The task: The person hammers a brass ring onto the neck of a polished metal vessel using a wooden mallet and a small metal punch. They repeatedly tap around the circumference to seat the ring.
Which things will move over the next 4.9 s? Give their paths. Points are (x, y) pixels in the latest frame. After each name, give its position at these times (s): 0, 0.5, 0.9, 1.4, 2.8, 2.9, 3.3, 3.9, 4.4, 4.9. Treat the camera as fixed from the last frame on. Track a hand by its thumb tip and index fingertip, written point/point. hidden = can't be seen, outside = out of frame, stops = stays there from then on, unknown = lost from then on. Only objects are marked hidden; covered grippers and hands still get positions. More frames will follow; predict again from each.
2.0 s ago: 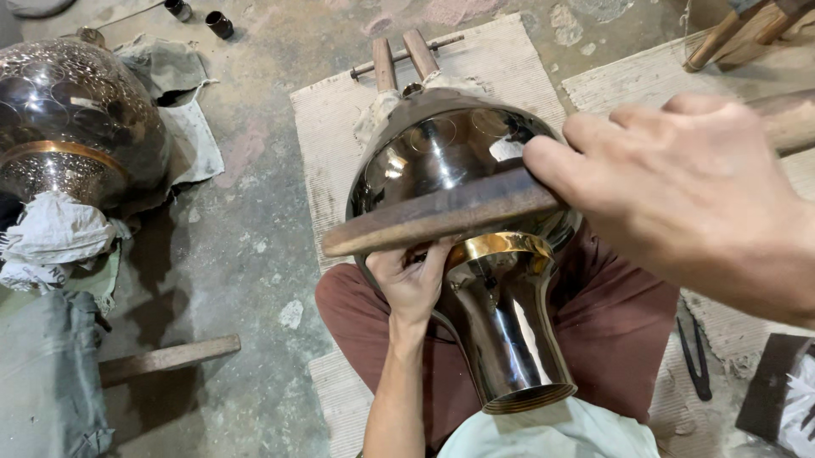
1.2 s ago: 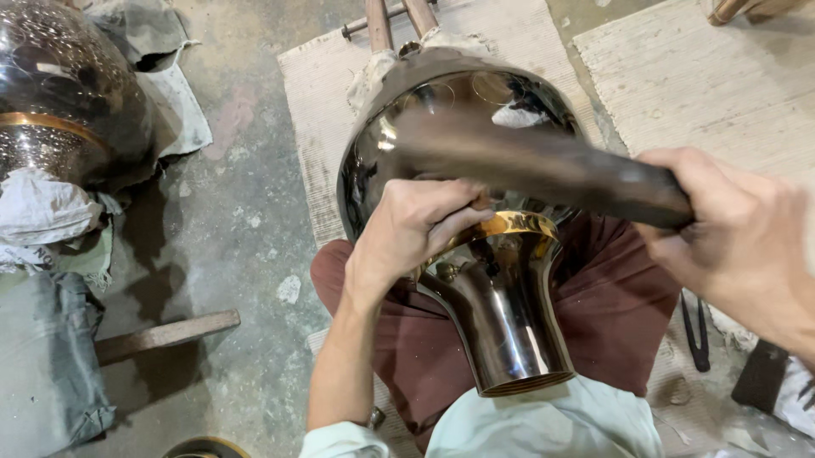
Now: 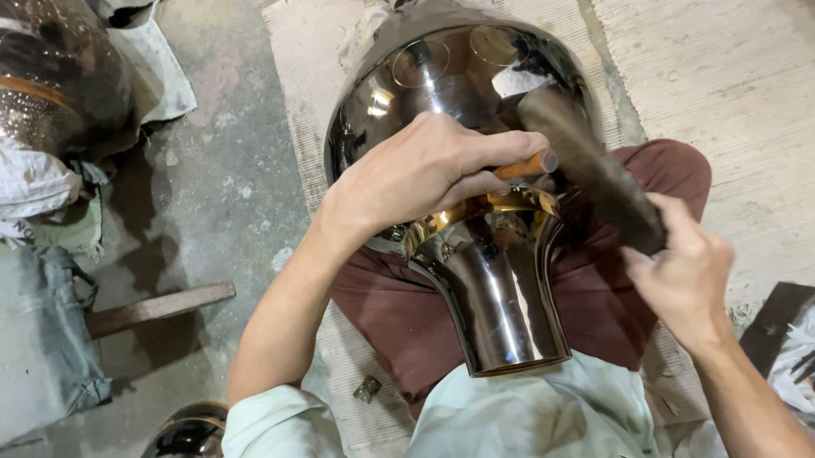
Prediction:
dark wooden mallet stick: (601, 176) (620, 186) (639, 139) (610, 143) (574, 130) (594, 132) (613, 154) (597, 190) (601, 185) (669, 202)
small orange metal punch: (516, 168) (512, 165) (508, 163) (446, 174) hidden hidden (497, 171) (522, 190) (541, 164) (546, 176)
left hand: (503, 189)/(545, 141) (487, 180)/(555, 163) (500, 187)/(519, 140) (476, 170)/(472, 159) (452, 183)/(451, 178) (458, 178)/(461, 166) (501, 184)/(500, 162) (521, 199)/(540, 179) (522, 173)/(574, 136) (500, 171)/(570, 163)
right hand: (625, 237)/(644, 202) (647, 209)/(661, 184) (672, 194)/(700, 152) (691, 175)/(663, 131) (689, 137)/(670, 92) (717, 136)/(698, 88) (693, 192)/(706, 150) (635, 222)/(668, 192) (629, 248)/(649, 196) (644, 222)/(676, 203)

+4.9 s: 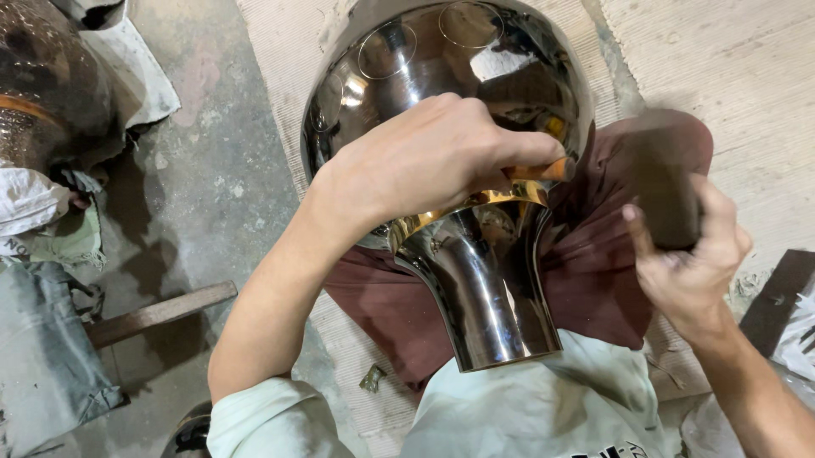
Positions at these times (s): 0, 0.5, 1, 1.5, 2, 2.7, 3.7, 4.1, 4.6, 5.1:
dark wooden mallet stick: (665, 184) (701, 129) (603, 132) (591, 107) (507, 133) (486, 125) (580, 146) (579, 162) (600, 222) (591, 250)
small orange metal punch: (528, 170) (517, 157) (478, 156) (420, 174) hidden hidden (520, 159) (513, 170) (409, 123) (385, 78)
left hand: (480, 167)/(552, 156) (481, 166)/(528, 139) (474, 171)/(475, 144) (447, 168)/(416, 156) (443, 181)/(420, 174) (453, 172)/(444, 163) (511, 179)/(535, 148) (505, 183)/(502, 166) (432, 137)/(437, 125) (414, 97)/(408, 73)
right hand: (639, 206)/(672, 185) (637, 193)/(673, 165) (691, 178)/(673, 122) (687, 132)/(657, 74) (677, 97)/(639, 55) (641, 116)/(606, 59) (650, 178)/(650, 148) (616, 198)/(639, 161) (578, 257)/(630, 203) (500, 294)/(525, 236)

